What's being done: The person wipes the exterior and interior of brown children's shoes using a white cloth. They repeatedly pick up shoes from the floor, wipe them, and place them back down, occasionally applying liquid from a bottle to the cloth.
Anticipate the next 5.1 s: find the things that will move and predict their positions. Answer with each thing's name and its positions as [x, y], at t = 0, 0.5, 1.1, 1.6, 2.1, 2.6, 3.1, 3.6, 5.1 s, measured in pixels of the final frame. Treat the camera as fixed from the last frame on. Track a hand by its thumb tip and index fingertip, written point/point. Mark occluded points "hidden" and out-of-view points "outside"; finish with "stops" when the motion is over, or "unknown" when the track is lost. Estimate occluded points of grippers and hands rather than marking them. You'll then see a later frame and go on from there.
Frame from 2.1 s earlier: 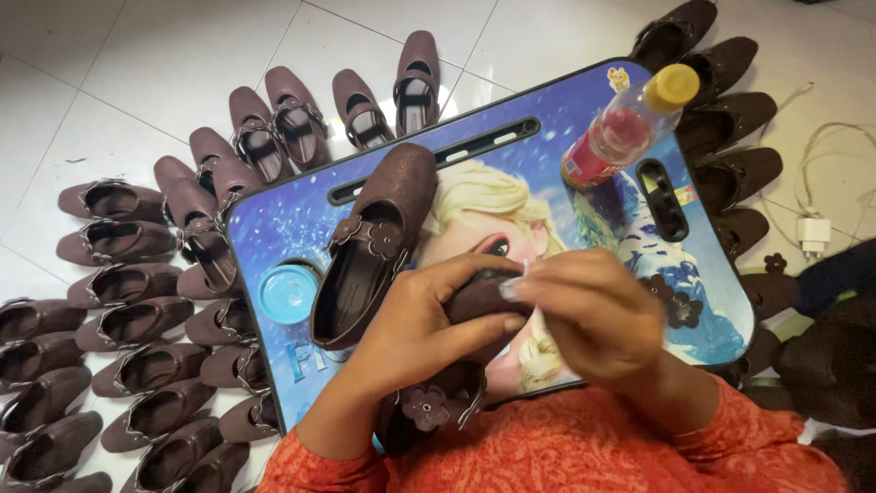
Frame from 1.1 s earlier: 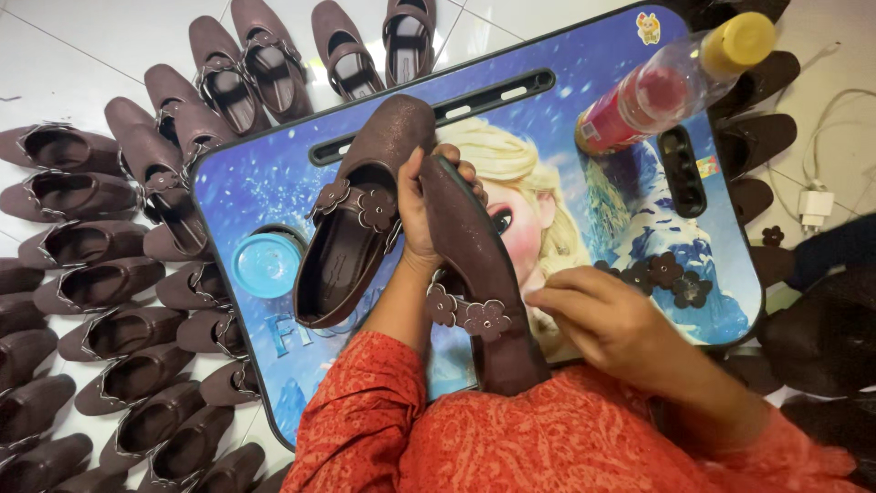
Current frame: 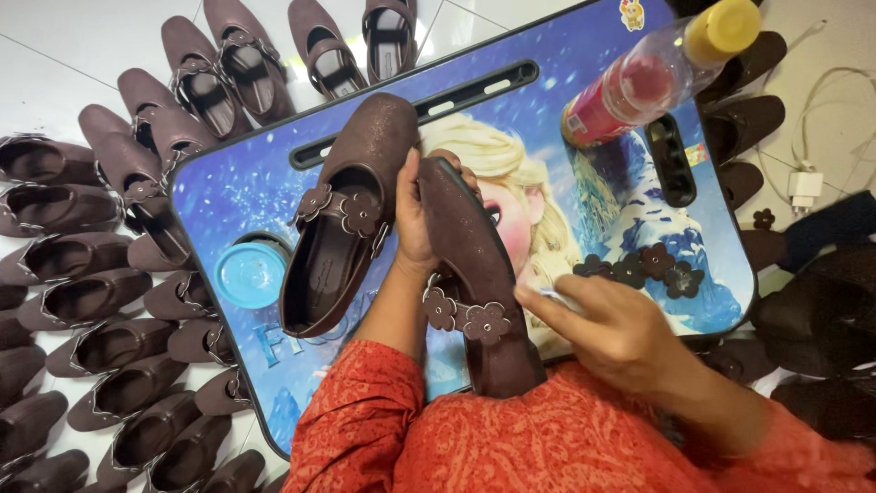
brown shoe with flower strap: [478, 278] [479, 276] [491, 261] [491, 226] [494, 224] [494, 224] [492, 222] [490, 219] [462, 223]
small white cloth: [550, 296] [555, 257] [658, 228] [740, 109] [724, 22] [776, 151] [847, 101] [739, 106] [518, 339]
plastic bottle with yellow cap and red label: [650, 79] [650, 79] [650, 79] [650, 79] [643, 78] [729, 120] [681, 84] [623, 75] [623, 75]
left hand: [408, 152]/[452, 166] [406, 153]/[451, 164] [439, 126]/[467, 136] [459, 95]/[454, 77] [434, 223]/[412, 172] [470, 316]/[459, 279] [529, 384]/[506, 322] [529, 348]/[517, 317] [451, 317]/[462, 302]
right hand: [564, 318]/[531, 284] [569, 260]/[552, 233] [664, 216]/[660, 186] [735, 104]/[750, 71] [694, 51]/[729, 12] [840, 93]/[802, 78] [790, 89]/[775, 84] [764, 107]/[758, 72] [519, 355]/[497, 347]

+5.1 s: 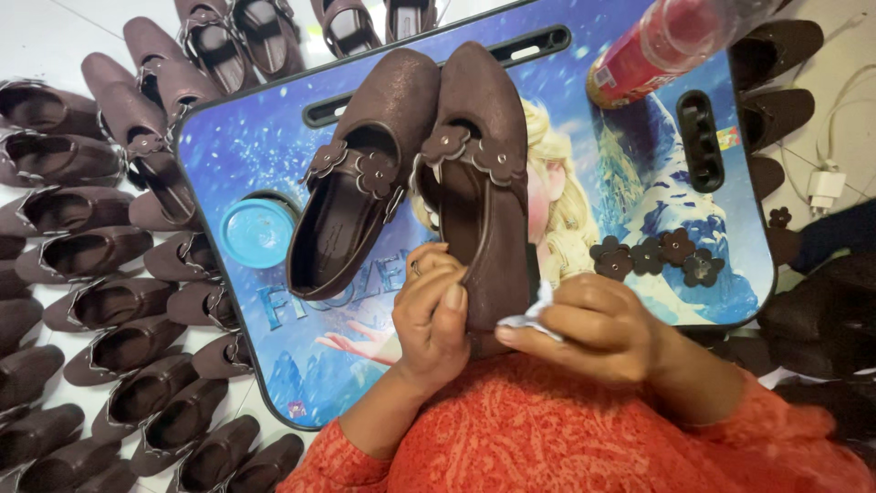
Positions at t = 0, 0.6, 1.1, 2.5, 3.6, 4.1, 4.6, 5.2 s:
brown shoe with flower strap: [482, 192] [486, 171] [460, 221] [510, 256] [501, 248] [512, 253] [512, 252] [506, 236]
small white cloth: [531, 315] [557, 287] [568, 229] [582, 231] [489, 253] [548, 197] [556, 189] [446, 267]
left hand: [463, 289]/[474, 275] [456, 248]/[478, 244] [457, 351]/[437, 321] [432, 333]/[450, 322] [424, 332]/[431, 321] [421, 330]/[429, 308] [413, 318]/[408, 292] [414, 325]/[411, 290]
right hand: [530, 332]/[510, 321] [523, 307]/[532, 308] [576, 241]/[573, 218] [588, 248]/[585, 241] [509, 251]/[495, 237] [571, 210]/[549, 183] [568, 203]/[551, 185] [477, 304]/[439, 283]

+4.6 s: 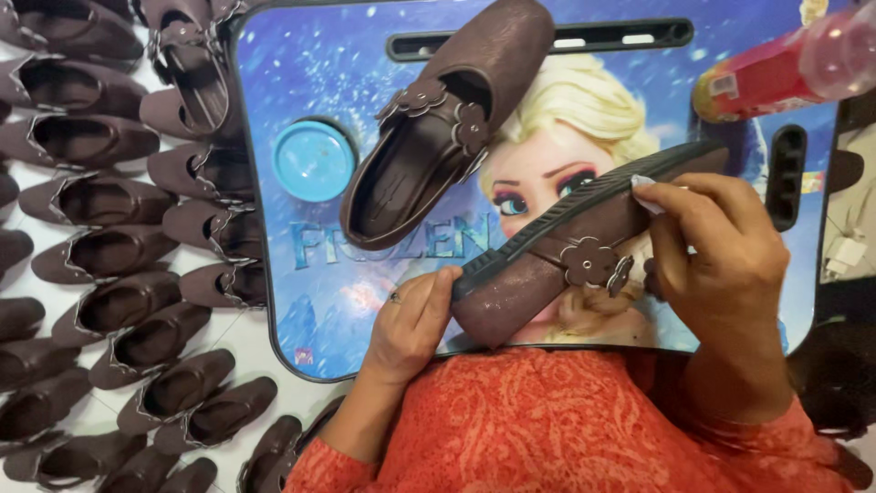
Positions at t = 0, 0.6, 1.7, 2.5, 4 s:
brown shoe with flower strap: [575, 246] [580, 228] [565, 220] [544, 212] [519, 186]
small white cloth: [645, 192] [512, 246] [572, 375] [608, 296] [674, 246]
left hand: [445, 290]/[453, 262] [449, 297]/[460, 261] [438, 300]/[440, 247] [427, 297]/[421, 235] [473, 307]/[442, 238]
right hand: [651, 209]/[643, 186] [536, 292]/[501, 261] [573, 370]/[565, 348] [601, 289]/[608, 277] [667, 237]/[678, 225]

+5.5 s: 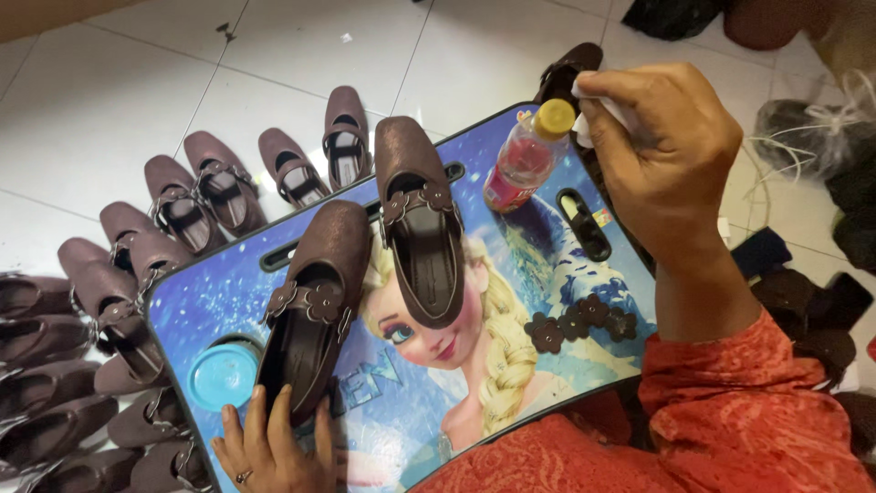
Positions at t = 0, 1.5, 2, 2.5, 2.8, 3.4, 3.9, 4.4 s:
brown shoe with flower strap: [312, 308] [361, 348] [390, 329] [348, 413] [350, 426] [374, 455] [384, 460] [381, 447]
small white cloth: [589, 112] hidden hidden hidden [445, 303] [398, 404] [351, 396] hidden
plastic bottle with yellow cap and red label: [524, 157] [574, 217] [530, 186] stops
left hand: [323, 399]/[282, 390] [350, 296]/[314, 262] [362, 254]/[333, 235] [337, 362]/[293, 292] [301, 361]/[301, 301] [399, 420]/[310, 297] [418, 404]/[323, 293] [420, 386]/[334, 282]
right hand: [585, 101]/[585, 87] [646, 172]/[618, 173] unknown

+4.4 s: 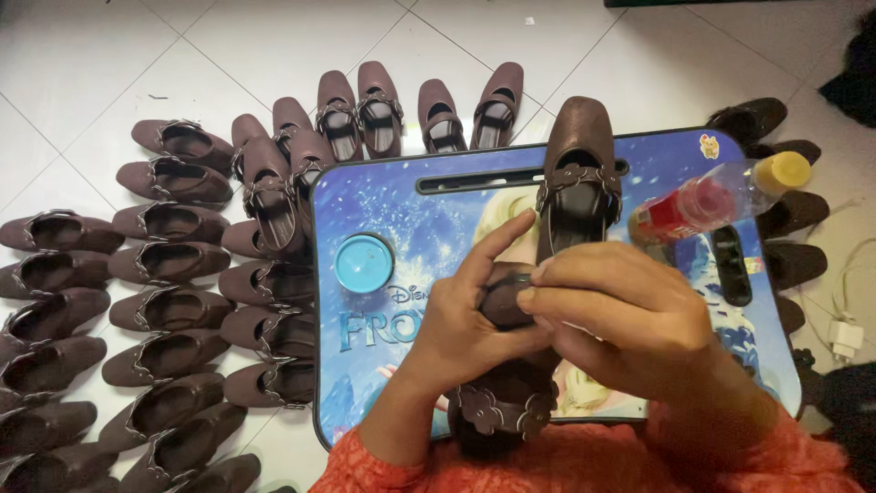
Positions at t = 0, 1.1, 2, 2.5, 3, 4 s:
brown shoe with flower strap: [504, 367] [487, 327] [497, 328] [508, 327] [486, 301] [458, 311]
small white cloth: hidden [509, 292] [509, 221] [509, 182] [547, 324] [816, 224]
left hand: [558, 330]/[521, 211] [441, 215]/[469, 230] [448, 215]/[488, 220] [459, 213]/[506, 221] [434, 185]/[464, 190] [464, 187]/[457, 176]
right hand: [560, 304]/[552, 282] [517, 314]/[507, 297] [516, 327]/[501, 314] [491, 174]/[493, 169] [546, 329]/[537, 310] [829, 206]/[839, 187]

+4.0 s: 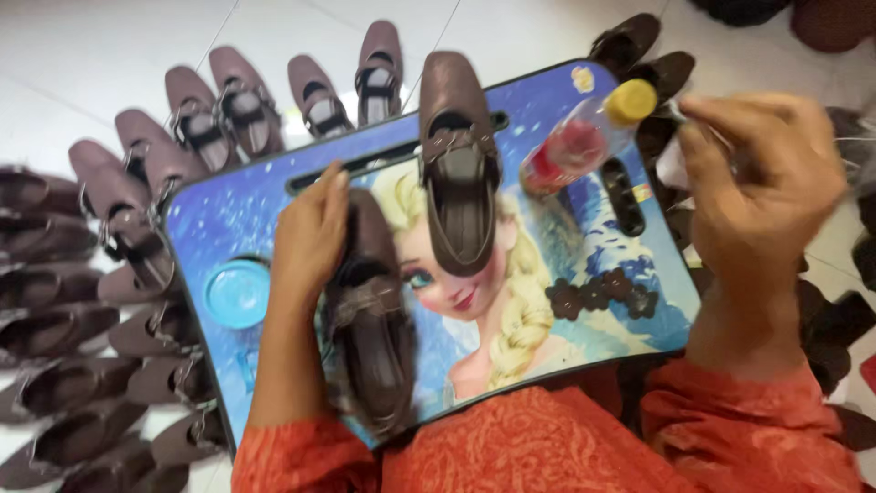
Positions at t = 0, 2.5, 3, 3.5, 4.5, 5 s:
brown shoe with flower strap: [370, 312] [344, 323] stops
small white cloth: [677, 148] hidden [347, 344] [380, 340] [385, 349] [373, 362]
left hand: [337, 178]/[333, 166] [349, 355]/[355, 358] [346, 352]/[354, 343] [347, 355]/[353, 345] [337, 346]/[346, 339] [339, 346]/[347, 339]
right hand: [685, 126]/[690, 105] [501, 297]/[497, 276] [364, 343]/[349, 332] [363, 341]/[359, 331] [371, 352]/[366, 341] [367, 353]/[363, 345]

